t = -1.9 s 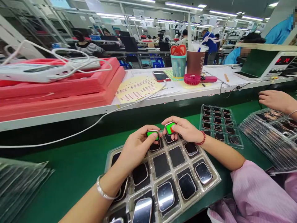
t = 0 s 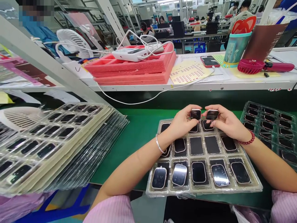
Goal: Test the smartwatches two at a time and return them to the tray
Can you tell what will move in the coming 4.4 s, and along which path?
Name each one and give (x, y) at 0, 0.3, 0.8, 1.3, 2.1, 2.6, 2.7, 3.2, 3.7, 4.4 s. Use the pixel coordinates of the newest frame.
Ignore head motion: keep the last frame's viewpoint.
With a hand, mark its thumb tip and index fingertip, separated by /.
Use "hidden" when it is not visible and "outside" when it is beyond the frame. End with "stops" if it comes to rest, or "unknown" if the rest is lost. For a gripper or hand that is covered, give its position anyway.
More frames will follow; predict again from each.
rose-gold smartwatch: (195, 115) (195, 115) (196, 112) (189, 104) (198, 116) stops
rose-gold smartwatch: (212, 115) (212, 115) (213, 111) (221, 104) (214, 116) stops
left hand: (198, 121)/(202, 111) (197, 121)/(201, 112) (202, 122)/(200, 104) (184, 98)/(199, 107) (200, 120)/(204, 109) (200, 122)/(204, 110) (200, 122)/(204, 111) (198, 124)/(204, 112) (199, 122)/(203, 112) (202, 121)/(203, 111)
right hand: (210, 122)/(205, 111) (210, 122)/(204, 111) (210, 121)/(208, 103) (227, 96)/(210, 107) (210, 121)/(207, 112) stops

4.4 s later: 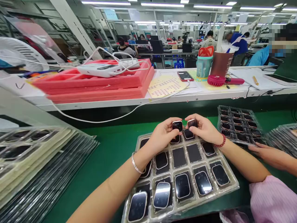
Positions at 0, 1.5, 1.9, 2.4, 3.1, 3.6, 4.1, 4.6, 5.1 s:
rose-gold smartwatch: (177, 126) (180, 124) (178, 124) (177, 124) (176, 125) (176, 124) (189, 173) (200, 198) (184, 127)
rose-gold smartwatch: (192, 124) (194, 121) (194, 122) (195, 123) (194, 123) (194, 123) (193, 120) (193, 118) (231, 167)
left hand: (181, 131)/(182, 120) (182, 128)/(183, 117) (186, 130)/(181, 117) (180, 133)/(181, 118) (181, 133)/(182, 118) (181, 132)/(178, 114) (160, 201)/(214, 163) unknown
right hand: (189, 129)/(185, 120) (189, 127)/(187, 117) (192, 129)/(188, 117) (192, 124)/(188, 119) (191, 127)/(188, 121) (191, 129)/(188, 120) (194, 117)/(188, 112) (195, 116)/(190, 109) (248, 176)/(214, 151)

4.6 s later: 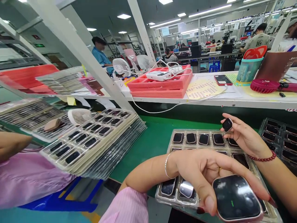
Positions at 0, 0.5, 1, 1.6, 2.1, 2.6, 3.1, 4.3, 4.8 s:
rose-gold smartwatch: (236, 198) (216, 131) (212, 127) (211, 129) (206, 133) (197, 141) (207, 130) (213, 132) (213, 132)
rose-gold smartwatch: (227, 125) (275, 188) (241, 134) (229, 131) (249, 138) (285, 149) (225, 131) (221, 133) (220, 134)
left hand: outside/(267, 214) (226, 139)/(221, 124) (218, 135)/(217, 122) (215, 131)/(217, 125) unknown
right hand: (231, 123)/(225, 115) outside/(255, 163) (250, 134)/(233, 125) (226, 133)/(220, 127) unknown

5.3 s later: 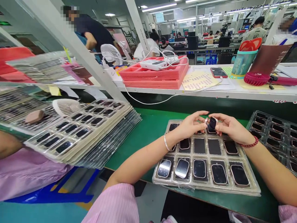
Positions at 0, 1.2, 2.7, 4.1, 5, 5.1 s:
rose-gold smartwatch: (206, 121) (199, 144) stops
rose-gold smartwatch: (213, 123) (214, 143) stops
rose-gold smartwatch: (164, 168) (164, 168) (201, 117) (199, 121) stops
rose-gold smartwatch: (231, 147) (232, 147) (211, 118) (215, 122) stops
left hand: (209, 125)/(208, 114) (195, 144)/(191, 145) (202, 121)/(205, 112) (204, 120)/(205, 118) stops
right hand: (213, 127)/(209, 117) (227, 141)/(230, 142) (213, 121)/(208, 113) (212, 121)/(208, 118) (211, 122)/(208, 118) (213, 119)/(209, 118)

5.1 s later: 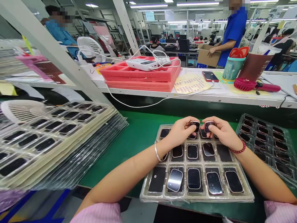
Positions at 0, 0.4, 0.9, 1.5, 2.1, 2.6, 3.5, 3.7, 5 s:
right hand: (208, 124)/(203, 123) (209, 128)/(203, 118) (207, 130)/(202, 120) (208, 125)/(204, 121) (209, 126)/(204, 122) (208, 126)/(204, 123) (207, 129)/(203, 118) (207, 128)/(203, 120) (210, 130)/(203, 121)

